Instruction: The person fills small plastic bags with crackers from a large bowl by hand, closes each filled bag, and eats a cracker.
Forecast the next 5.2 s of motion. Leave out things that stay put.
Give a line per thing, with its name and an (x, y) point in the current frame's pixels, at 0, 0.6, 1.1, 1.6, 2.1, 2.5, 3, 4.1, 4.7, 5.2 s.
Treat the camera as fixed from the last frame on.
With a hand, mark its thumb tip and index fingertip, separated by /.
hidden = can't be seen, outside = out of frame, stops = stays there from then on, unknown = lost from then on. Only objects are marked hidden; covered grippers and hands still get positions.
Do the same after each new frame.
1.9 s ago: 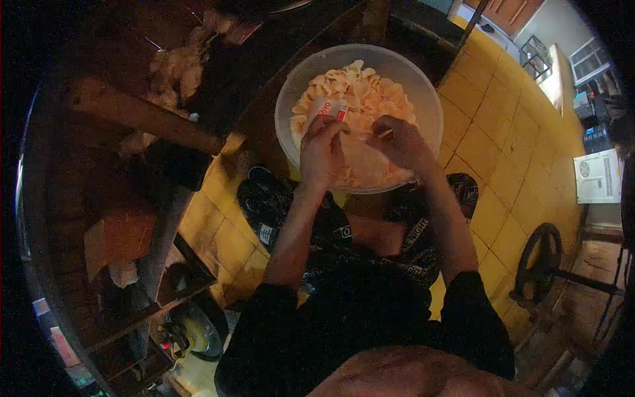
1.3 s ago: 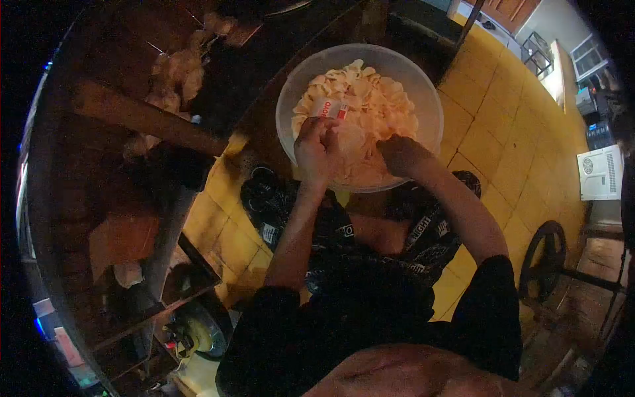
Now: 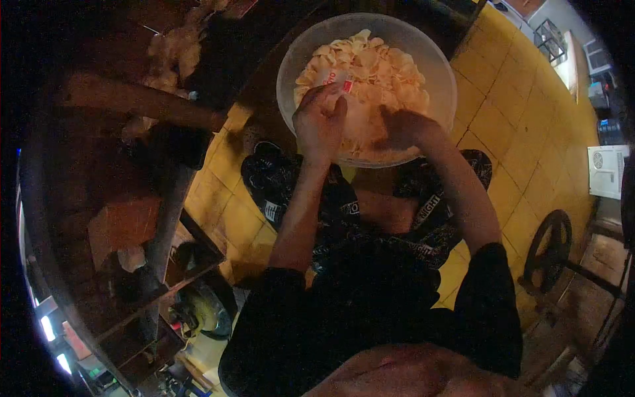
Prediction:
small clear plastic bag: (355, 119) (345, 109) (359, 99) (362, 108) (366, 112) (357, 122) (366, 117) (372, 124) (372, 113) (374, 99)
handful of crackers: hidden (369, 134) (363, 89) (360, 98) (366, 109) hidden hidden hidden hidden hidden
left hand: (335, 101)/(338, 86) (323, 98)/(322, 85) (347, 96)/(347, 83) (355, 106)/(349, 85) (344, 105)/(350, 89) (346, 108)/(352, 100) (349, 97)/(345, 95) (361, 84)/(354, 61) (375, 106)/(379, 101) (375, 117)/(372, 105)
right hand: (380, 139)/(387, 104) (378, 154)/(369, 132) (360, 101)/(363, 77) (368, 116)/(366, 89) (388, 103)/(379, 87) (358, 113)/(355, 102) (378, 109)/(366, 92) (369, 109)/(363, 80) (388, 76)/(378, 71) (373, 87)/(371, 78)

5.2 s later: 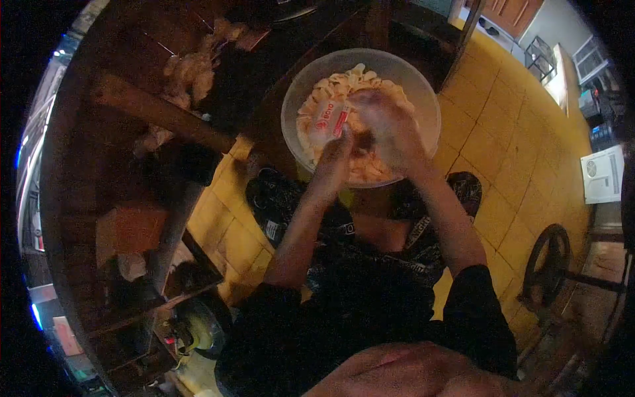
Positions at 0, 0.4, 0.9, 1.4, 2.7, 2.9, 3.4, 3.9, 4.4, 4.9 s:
small clear plastic bag: (363, 124) (312, 123) (319, 124) (357, 151) (362, 139) (362, 141) (363, 144) (357, 136) (375, 148) (207, 55)
left hand: (364, 139)/(363, 131) (331, 120)/(352, 122) (343, 126)/(355, 140) (362, 149)/(360, 150) (366, 133)/(365, 121) (366, 135)/(368, 127) (371, 143)/(367, 130) (365, 128)/(356, 116) (374, 145)/(374, 133) (259, 101)/(247, 92)
right hand: (361, 113)/(360, 106) (354, 158)/(358, 141) (397, 129)/(388, 139) (365, 147)/(360, 139) (370, 132)/(370, 121) (371, 133)/(372, 120) (375, 135)/(376, 127) (368, 132)/(367, 129) (388, 129)/(384, 127) (379, 127)/(377, 116)

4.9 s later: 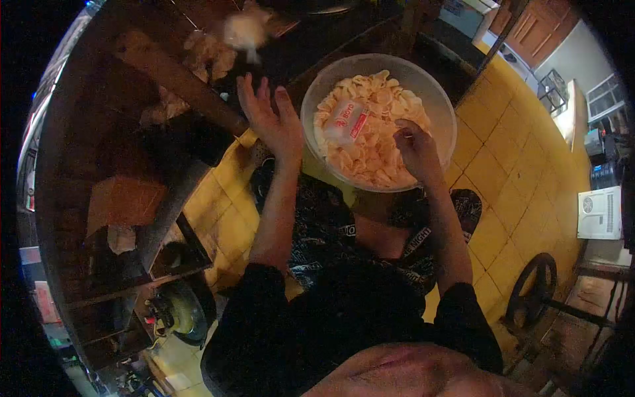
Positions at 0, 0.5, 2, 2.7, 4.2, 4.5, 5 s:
small clear plastic bag: hidden hidden hidden (379, 117) (379, 134) (347, 122) (350, 119)
left hand: (290, 88)/(279, 77) (332, 126)/(335, 122) (346, 122)/(348, 116) (339, 128)/(340, 118) (393, 148)/(388, 140) (373, 143)/(374, 135) (378, 144)/(380, 138)
right hand: (399, 135)/(398, 124) (394, 103)/(391, 97) (372, 138)/(380, 108) (411, 112)/(411, 107) (397, 133)/(393, 132) (403, 245)/(392, 235) (416, 314)/(396, 310)

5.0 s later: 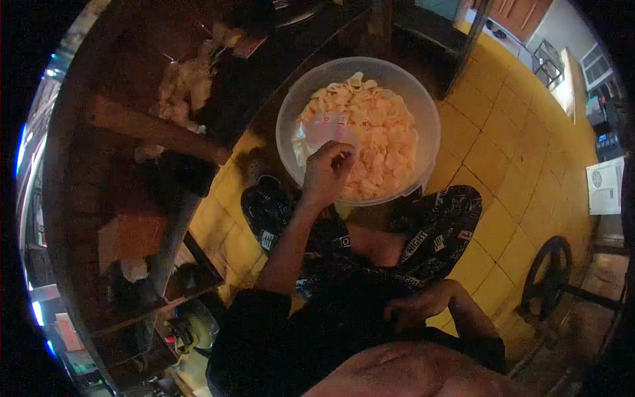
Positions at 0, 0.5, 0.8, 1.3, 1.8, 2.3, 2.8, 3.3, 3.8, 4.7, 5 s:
small clear plastic bag: (319, 137) (321, 133) (321, 132) (312, 148) (236, 251) (202, 307) (194, 307) (194, 289) (260, 247) hidden hidden
left hand: (352, 158)/(353, 151) (348, 153)/(345, 146) (341, 148)/(339, 141) (323, 151)/(318, 143) (204, 308)/(210, 307) (229, 328)/(239, 329) (235, 314)/(246, 316) (235, 316)/(247, 318) (237, 351)/(252, 356) (421, 342)/(427, 344) (408, 326)/(415, 326)
right hand: (409, 325)/(391, 320) (436, 333)/(419, 330) (394, 295)/(390, 288) (416, 334)/(403, 328) (436, 335)/(426, 333) (419, 332)/(410, 328) (413, 327)/(405, 322) (411, 322)/(403, 315) (418, 310)/(410, 304) (420, 297)/(412, 291) (422, 293)/(414, 287)

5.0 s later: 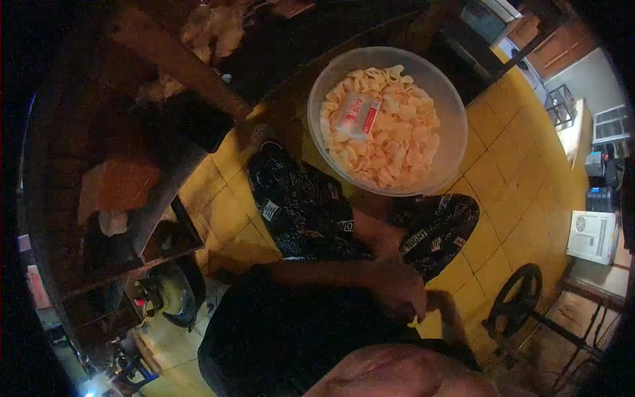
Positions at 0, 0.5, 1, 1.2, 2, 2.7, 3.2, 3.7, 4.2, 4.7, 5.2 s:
small clear plastic bag: hidden (412, 145) (402, 138) (402, 155) (368, 114) (376, 118) (396, 134) (387, 145) (394, 140) (387, 142) (367, 123)
handful of crackers: hidden hidden hidden hidden hidden hidden (404, 133) (393, 138) (394, 137) (387, 147) (366, 122)
left hand: (412, 319)/(416, 319) (392, 111)/(388, 90) (400, 134)/(400, 124) (395, 147)/(397, 145) (350, 111)/(353, 100) (361, 110)/(365, 105) (377, 130)/(384, 117) (386, 142)/(390, 124) (382, 134)/(385, 124) (378, 133)/(385, 119) (354, 123)/(360, 116)
right hand: (420, 289)/(413, 282) (446, 151)/(447, 143) (406, 139)/(416, 142) (403, 150)/(413, 140) (388, 139)/(395, 97) (395, 160)/(390, 145) (409, 145)/(411, 124) (397, 154)/(404, 126) (407, 146)/(419, 118) (389, 136)/(397, 113) (381, 184)/(387, 150)

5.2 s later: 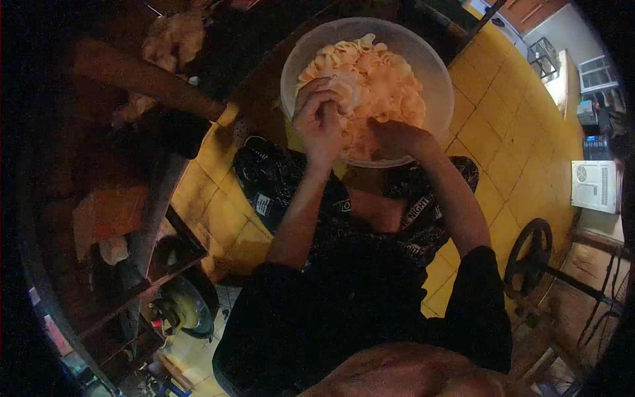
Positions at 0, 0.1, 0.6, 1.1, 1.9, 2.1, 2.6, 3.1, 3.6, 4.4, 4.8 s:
small clear plastic bag: (342, 95) (343, 94) (353, 95) (377, 109) (375, 116) (374, 121) (368, 116) (381, 118) (374, 107) (368, 125) (353, 112)
handful of crackers: hidden hidden (369, 123) (386, 111) (375, 106) hidden hidden hidden hidden hidden hidden
left hand: (329, 98)/(333, 90) (331, 98)/(334, 89) (343, 96)/(344, 82) (360, 109)/(359, 81) (366, 111)/(363, 85) (364, 111)/(364, 87) (356, 109)/(359, 91) (365, 110)/(367, 100) (361, 102)/(364, 93) (366, 113)/(374, 105) (345, 104)/(352, 101)
right hand: (370, 157)/(371, 122) (373, 159)/(369, 122) (378, 128)/(377, 117) (398, 112)/(393, 108) (380, 116)/(378, 100) (379, 120)/(375, 105) (379, 119)/(378, 103) (389, 102)/(389, 95) (389, 97)/(387, 83) (367, 114)/(371, 97) (373, 114)/(381, 83)

